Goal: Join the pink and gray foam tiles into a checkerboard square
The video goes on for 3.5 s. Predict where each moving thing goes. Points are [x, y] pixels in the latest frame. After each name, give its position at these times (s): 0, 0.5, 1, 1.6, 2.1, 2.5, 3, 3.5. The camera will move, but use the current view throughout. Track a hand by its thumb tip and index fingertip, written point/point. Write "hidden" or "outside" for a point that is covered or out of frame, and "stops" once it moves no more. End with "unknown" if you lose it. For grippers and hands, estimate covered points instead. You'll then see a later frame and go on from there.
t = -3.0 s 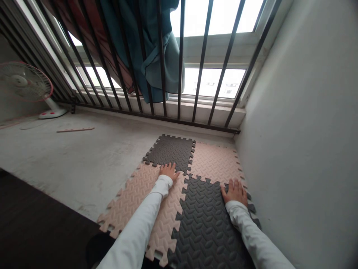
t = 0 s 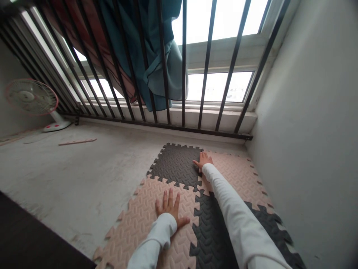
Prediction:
left hand: [185, 219]/[177, 194] [185, 221]/[178, 195] [187, 221]/[179, 194] [189, 220]/[180, 194] [189, 220]/[180, 194] [189, 218]/[180, 194] [188, 215]/[180, 193] outside
right hand: [194, 159]/[201, 152] [191, 161]/[199, 155] [193, 156]/[202, 151] [194, 158]/[202, 152] [195, 199]/[198, 184] unknown

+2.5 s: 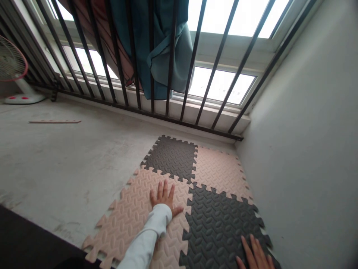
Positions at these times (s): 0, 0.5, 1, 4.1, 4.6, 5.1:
gray foam tile: [171, 158] [171, 158] [171, 158] [102, 247] [108, 262] outside
pink foam tile: [143, 213] [143, 213] [148, 210] hidden hidden [50, 218]
left hand: [181, 207]/[173, 185] [181, 205]/[173, 184] outside/[177, 255] unknown

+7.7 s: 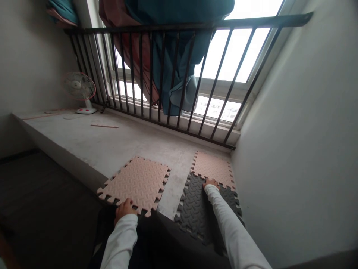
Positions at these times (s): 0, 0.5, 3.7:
gray foam tile: [208, 206] [210, 207] [212, 213]
left hand: [130, 209]/[132, 203] [130, 209]/[132, 203] [133, 203]/[121, 196]
right hand: [204, 183]/[206, 180] [210, 177]/[209, 177] [190, 244]/[190, 243]

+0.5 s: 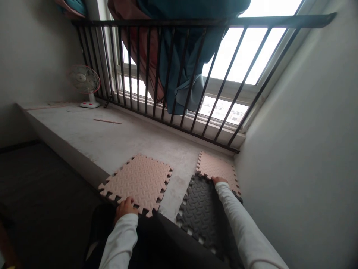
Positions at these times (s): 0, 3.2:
gray foam tile: [210, 211] [215, 218]
left hand: [130, 208]/[133, 202] [134, 202]/[122, 194]
right hand: [213, 180]/[211, 180] [190, 249]/[190, 248]

